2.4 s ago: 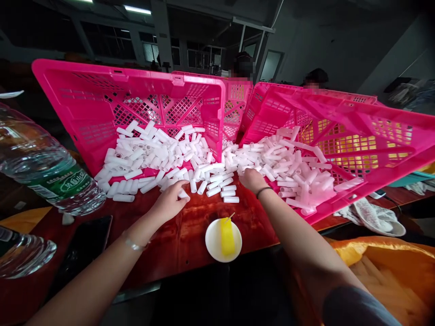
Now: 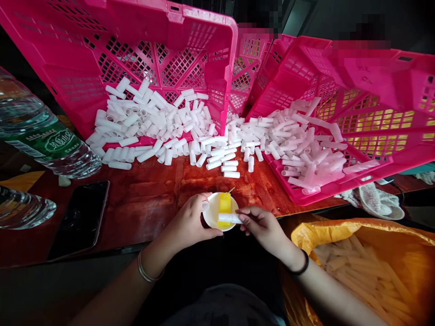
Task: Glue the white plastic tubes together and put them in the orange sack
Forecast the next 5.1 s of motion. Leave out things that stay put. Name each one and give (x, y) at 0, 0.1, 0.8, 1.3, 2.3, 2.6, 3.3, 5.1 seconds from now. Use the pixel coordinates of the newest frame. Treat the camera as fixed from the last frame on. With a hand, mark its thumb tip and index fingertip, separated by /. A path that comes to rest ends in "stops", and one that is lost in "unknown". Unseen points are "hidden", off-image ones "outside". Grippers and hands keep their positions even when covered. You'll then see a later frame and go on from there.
white plastic tube: (230, 218) (227, 218) (247, 238) hidden hidden hidden hidden hidden
white plastic tube: (205, 206) (205, 204) (235, 239) hidden hidden hidden hidden hidden
white plastic tube: hidden hidden hidden hidden (233, 204) (233, 209) (235, 218) hidden
white plastic tube: hidden hidden hidden (166, 159) (210, 208) (210, 208) (210, 209) hidden
left hand: (218, 232)/(212, 198) (217, 234)/(212, 199) (237, 244)/(234, 243) (162, 160)/(176, 157) (223, 236)/(216, 197) (220, 234)/(215, 198) (221, 234)/(216, 199) (199, 184)/(212, 174)
right hand: (240, 217)/(235, 215) (240, 226)/(233, 226) (253, 225)/(256, 241) unknown

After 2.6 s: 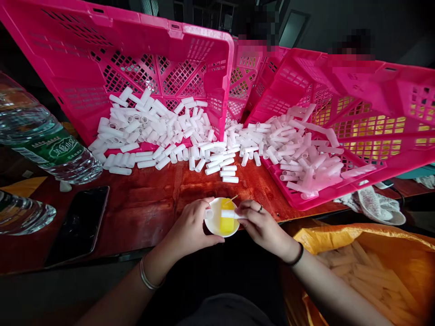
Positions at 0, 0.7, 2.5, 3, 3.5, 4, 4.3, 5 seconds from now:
white plastic tube: (232, 215) (234, 223) hidden hidden hidden hidden hidden hidden
white plastic tube: hidden hidden hidden (247, 156) (235, 204) (235, 210) (237, 216) (236, 219)
white plastic tube: hidden hidden hidden (188, 175) (201, 215) (209, 213) stops
left hand: (219, 240)/(214, 203) (220, 240)/(215, 205) (198, 190)/(211, 179) (188, 177)/(192, 174) (214, 234)/(208, 208) (221, 240)/(216, 206) (220, 239)/(216, 205) (221, 236)/(215, 211)
right hand: (241, 218)/(233, 216) (242, 228)/(235, 218) unknown

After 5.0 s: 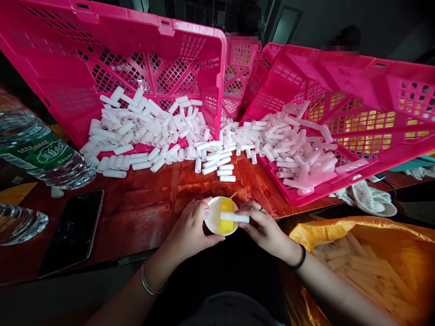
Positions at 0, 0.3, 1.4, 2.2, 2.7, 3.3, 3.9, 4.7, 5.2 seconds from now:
white plastic tube: (235, 217) (231, 225) (234, 225) (247, 216) (255, 235) (300, 266) hidden hidden hidden
white plastic tube: (207, 213) (207, 213) (207, 212) (220, 216) (229, 236) (287, 265) hidden hidden hidden
white plastic tube: hidden hidden hidden hidden hidden hidden hidden (240, 201) (233, 207)
white plastic tube: hidden hidden hidden hidden hidden hidden (189, 171) (198, 208) (205, 210)
left hand: (219, 235)/(213, 210) (219, 235)/(213, 211) (221, 236)/(214, 208) (217, 220)/(219, 210) (232, 242)/(230, 237) (295, 287)/(288, 262) (188, 176)/(187, 170) (212, 237)/(203, 201) (217, 234)/(211, 205)
right hand: (242, 223)/(233, 216) (242, 231)/(233, 227) (243, 229)/(236, 222) (252, 219)/(247, 213) (258, 240)/(250, 237) (315, 252)/(313, 268) (250, 151)/(249, 150) (251, 202)/(239, 191) (238, 211)/(231, 206)

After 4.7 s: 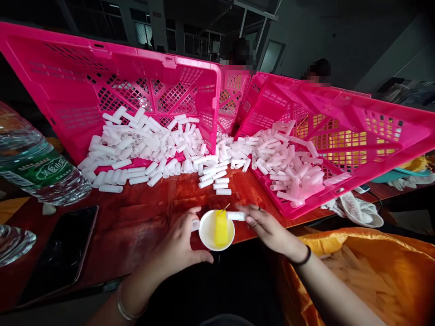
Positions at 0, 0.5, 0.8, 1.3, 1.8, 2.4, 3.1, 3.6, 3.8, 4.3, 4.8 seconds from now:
white plastic tube: (236, 216) (229, 222) (225, 227) (227, 234) (225, 236) (234, 230) (256, 271) hidden hidden hidden hidden
white plastic tube: (195, 224) (202, 225) (203, 226) (203, 226) (203, 226) (203, 222) (242, 276) hidden hidden hidden hidden
left hand: (209, 254)/(200, 216) (214, 252)/(208, 220) (214, 250)/(209, 221) (215, 251)/(209, 220) (216, 251)/(208, 224) (214, 242)/(207, 221) (257, 280)/(252, 292) (213, 255)/(205, 203) (214, 252)/(208, 204) (214, 254)/(207, 211) (213, 253)/(207, 210)
right hand: (246, 216)/(235, 205) (234, 226)/(227, 221) (232, 233)/(227, 232) (236, 235)/(231, 230) (234, 242)/(229, 240) (241, 237)/(239, 232) (251, 251)/(263, 276) unknown

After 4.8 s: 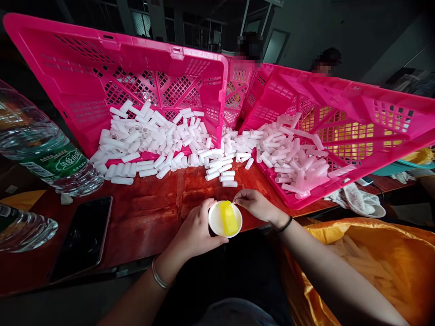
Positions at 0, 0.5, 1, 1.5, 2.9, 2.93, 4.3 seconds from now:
white plastic tube: hidden hidden hidden hidden (191, 205) (189, 207) (211, 218)
left hand: (222, 239)/(216, 200) (222, 238)/(215, 200) (223, 238)/(215, 200) (222, 239)/(214, 200) (189, 205)/(193, 204) (186, 208)/(192, 206) (224, 242)/(217, 210)
right hand: (235, 199)/(234, 204) (249, 216)/(243, 219) (252, 222)/(246, 224) (245, 217)/(239, 220) (249, 217)/(237, 203) (247, 219)/(234, 204) (242, 217)/(234, 213)

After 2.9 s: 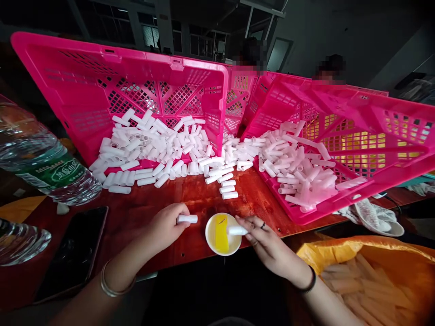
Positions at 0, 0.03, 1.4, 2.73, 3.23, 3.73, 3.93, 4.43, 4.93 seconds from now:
white plastic tube: (238, 231) (235, 234) (229, 229) hidden hidden hidden hidden hidden hidden
white plastic tube: (188, 218) (186, 220) (209, 232) (264, 315) hidden hidden hidden hidden hidden
white plastic tube: hidden hidden hidden hidden (252, 163) (269, 197) (266, 216) (231, 233) (232, 231)
white plastic tube: hidden hidden hidden hidden (167, 181) (176, 216) (186, 228) (212, 230) (211, 231)
left hand: (186, 218)/(190, 217) (183, 221)/(189, 219) (222, 260)/(216, 224) (255, 293)/(254, 283) (165, 184)/(166, 180) (170, 220)/(180, 214) (190, 233)/(192, 222) (223, 263)/(219, 221) (224, 260)/(217, 225)
right hand: (249, 235)/(236, 218) (246, 237)/(233, 219) (241, 233)/(234, 229) unknown

